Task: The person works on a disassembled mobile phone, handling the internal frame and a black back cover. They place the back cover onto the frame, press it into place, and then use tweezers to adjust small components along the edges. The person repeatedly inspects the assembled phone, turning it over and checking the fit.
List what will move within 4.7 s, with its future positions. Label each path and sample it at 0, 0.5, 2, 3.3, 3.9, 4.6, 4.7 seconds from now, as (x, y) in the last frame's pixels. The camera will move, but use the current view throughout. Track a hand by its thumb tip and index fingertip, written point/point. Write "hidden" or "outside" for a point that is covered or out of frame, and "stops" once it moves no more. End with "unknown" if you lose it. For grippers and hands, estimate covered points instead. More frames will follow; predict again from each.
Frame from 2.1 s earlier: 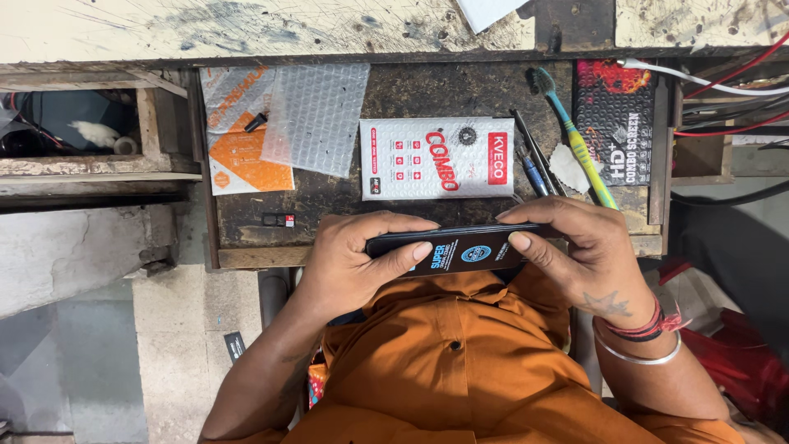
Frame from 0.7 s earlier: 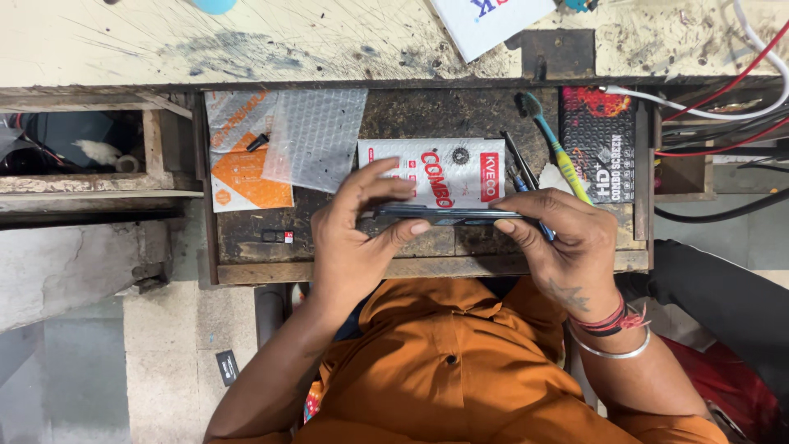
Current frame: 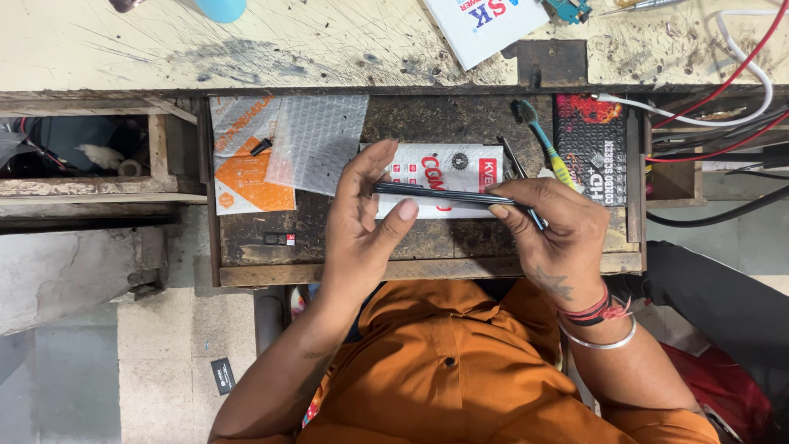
black phone with printed screen panel: (444, 195) (424, 200) (431, 198) stops
left hand: (413, 204)/(386, 145) (386, 180)/(382, 152) (387, 182)/(387, 181) (389, 180)/(389, 181) stops
right hand: (492, 204)/(497, 188) (475, 210)/(478, 196) (512, 211)/(524, 182) (515, 235)/(525, 228) (520, 235)/(529, 234) (531, 252)/(515, 226) (534, 253)/(519, 235)

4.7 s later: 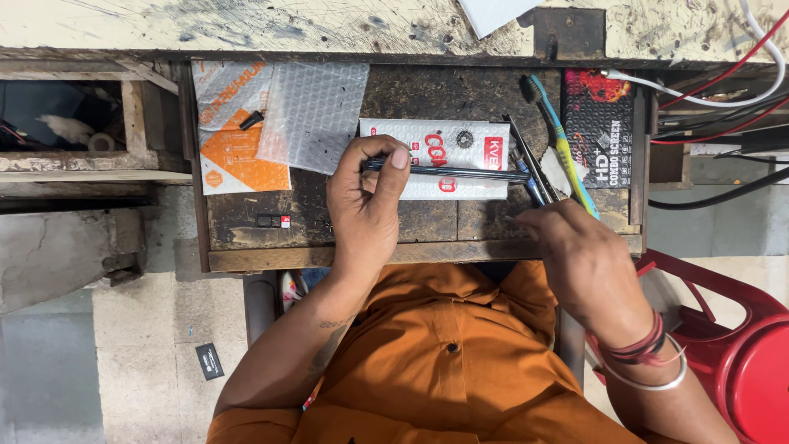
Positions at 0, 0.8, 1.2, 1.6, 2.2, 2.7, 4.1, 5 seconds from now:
black phone with printed screen panel: (444, 171) (438, 170) (437, 169) (436, 168) (435, 168) (435, 170) (436, 173) (421, 174)
small metal blade: (510, 220) (451, 185) (435, 183) (433, 181) (433, 180) (430, 183) hidden hidden
left hand: (402, 155)/(402, 158) (405, 155)/(404, 157) (406, 154)/(405, 157) (404, 155)/(404, 157) (404, 154)/(403, 156) (402, 156)/(402, 161) (405, 161)/(404, 162) (409, 177)/(405, 164)
right hand: (543, 234)/(527, 216) (458, 201)/(466, 197) (436, 201)/(445, 192) (436, 200)/(444, 192) (438, 195)/(446, 190) (433, 202)/(433, 195) (472, 182)/(453, 163) (452, 190)/(428, 155)

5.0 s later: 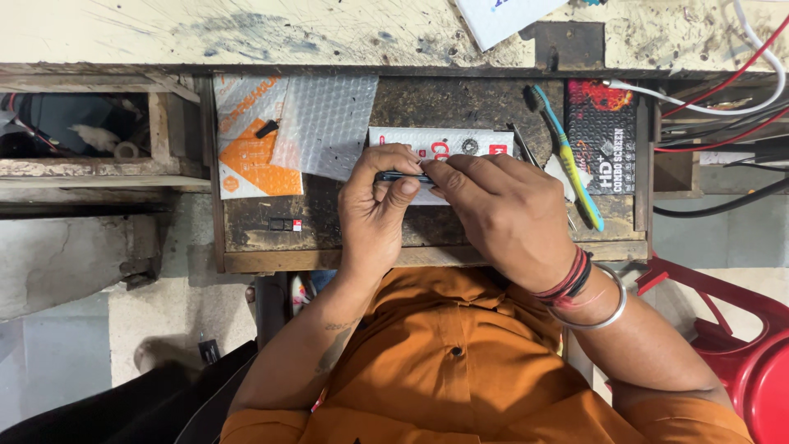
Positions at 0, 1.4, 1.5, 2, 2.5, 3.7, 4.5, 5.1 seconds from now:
black phone with printed screen panel: (425, 179) (453, 179) (453, 185) (448, 200) (473, 209) (479, 186) (611, 88) (626, 94)
left hand: (414, 182)/(411, 169) (428, 196)/(424, 156) (438, 198)/(431, 161) (416, 210)/(410, 194) (443, 226)/(450, 200) (462, 205)/(433, 108) (521, 154)/(508, 62) (522, 155)/outside
right hand: (456, 195)/(432, 161) (493, 189)/(468, 164) (495, 191)/(474, 166) (500, 208)/(499, 179) (505, 215)/(505, 191) (522, 199)/(535, 164) (694, 96)/(655, 33) (701, 89)/(655, 32)

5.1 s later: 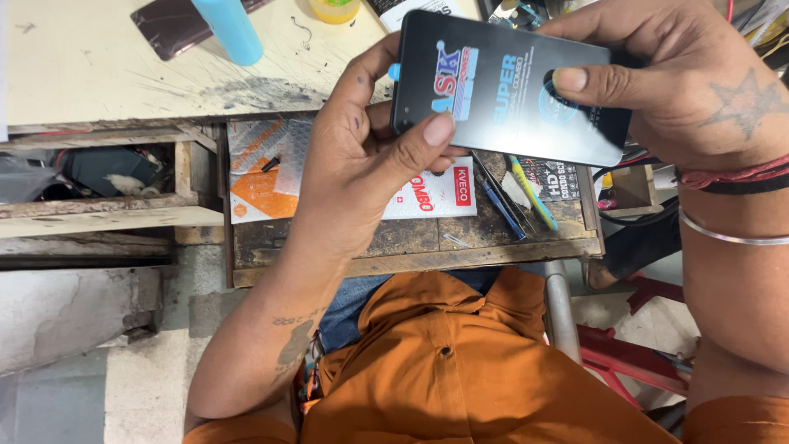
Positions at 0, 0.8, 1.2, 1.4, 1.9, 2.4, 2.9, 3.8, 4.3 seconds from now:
black phone with printed screen panel: (512, 90) (505, 114) (485, 104) (472, 98) (435, 102) (433, 107) (430, 98) (445, 103) (445, 107)
small metal blade: (457, 241) (457, 241) (457, 241) (457, 241) (457, 241) hidden hidden (483, 186) (456, 162)
left hand: (443, 127)/(417, 39) (466, 182)/(434, 40) (452, 175)/(406, 58) (442, 170)/(391, 56) (418, 170)/(354, 72) (422, 171)/(356, 80) (417, 166)/(354, 75) (429, 167)/(372, 68) (429, 168)/(373, 73)
right hand: (559, 84)/(528, 54) (545, 102)/(516, 64) (529, 82)/(521, 21) (544, 81)/outside (489, 228)/(495, 216) (466, 243)/(468, 242) (470, 253)/(467, 241) (494, 183)/(509, 170) (490, 170)/(489, 163)

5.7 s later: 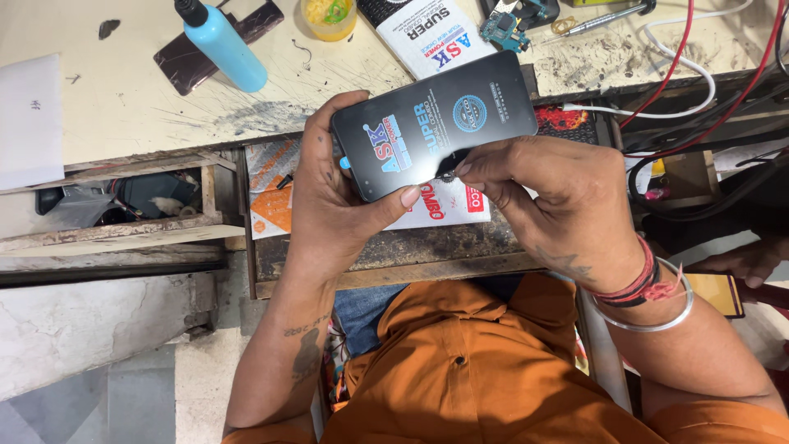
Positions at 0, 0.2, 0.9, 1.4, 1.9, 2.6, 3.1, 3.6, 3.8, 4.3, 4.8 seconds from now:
black phone with printed screen panel: (434, 126) (434, 124) (436, 126) (437, 129) (439, 132) (434, 155) (455, 165) (452, 172) (451, 179) (434, 220) (446, 273)
small metal blade: (449, 175) (450, 174) (455, 177) (453, 182) (454, 184) (474, 229) stops
left hand: (418, 189)/(363, 97) (417, 188)/(361, 95) (417, 189)/(362, 98) (419, 191)/(367, 101) (420, 194)/(368, 102) (411, 211)/(371, 121) (391, 194)/(397, 156) (381, 193)/(394, 174) (383, 197)/(394, 181) (369, 207)/(392, 166) (396, 242)/(467, 233)
right hand: (482, 175)/(474, 170) (486, 178)/(472, 170) (489, 185)/(484, 179) (487, 189)/(485, 193) (499, 193)/(490, 189) (536, 181)/(517, 154) (526, 185)/(515, 162) (519, 197)/(507, 171) (529, 196)/(513, 175) (479, 261)/(473, 248) (473, 247)/(472, 221)

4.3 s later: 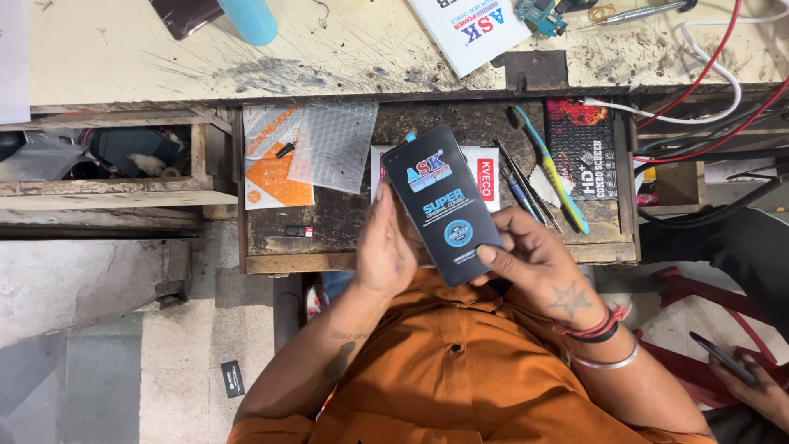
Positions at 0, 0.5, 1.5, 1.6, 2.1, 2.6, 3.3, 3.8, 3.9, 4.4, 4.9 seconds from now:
black phone with printed screen panel: (444, 206) (450, 261) (462, 289) (462, 289) (463, 290) (467, 292) (484, 299) (480, 299) (480, 300) (479, 300) (489, 298)
left hand: (379, 186)/(404, 145) (399, 225)/(475, 223) (434, 252)/(493, 262) (435, 252)/(493, 262) (435, 254)/(493, 260) (456, 270)/(491, 269) (471, 283)/(472, 248) (461, 259)/(465, 243) (460, 262)/(463, 248) (457, 268)/(460, 246) (458, 291)/(459, 281)
right hand: (485, 252)/(479, 238) (486, 238)/(489, 210) (463, 248)/(468, 227) (465, 247)/(469, 227) (465, 247)/(470, 227) (482, 257)/(483, 247) (497, 257)/(490, 238) (498, 265)/(490, 246) (497, 266)/(488, 249) (498, 264)/(489, 247) (508, 264)/(505, 244)

